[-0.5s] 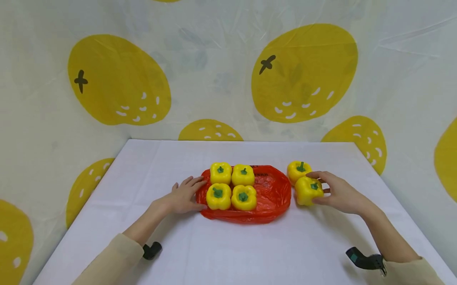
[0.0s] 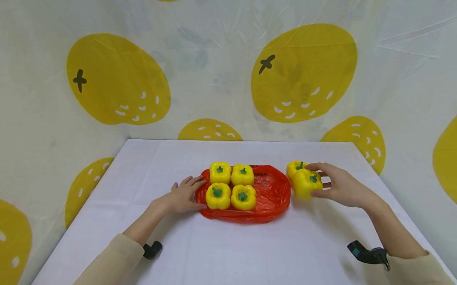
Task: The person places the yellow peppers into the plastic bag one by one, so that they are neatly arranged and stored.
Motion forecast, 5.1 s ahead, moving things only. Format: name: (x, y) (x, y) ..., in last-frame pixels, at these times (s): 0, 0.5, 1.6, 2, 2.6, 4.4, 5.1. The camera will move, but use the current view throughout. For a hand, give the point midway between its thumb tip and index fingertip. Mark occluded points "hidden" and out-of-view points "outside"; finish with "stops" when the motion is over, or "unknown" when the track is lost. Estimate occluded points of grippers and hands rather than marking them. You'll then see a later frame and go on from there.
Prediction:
yellow bell pepper: (306, 183) (292, 173) (265, 177) stops
right hand: (313, 182) (299, 172) (270, 175) (272, 174) (293, 164) (304, 170) (307, 168)

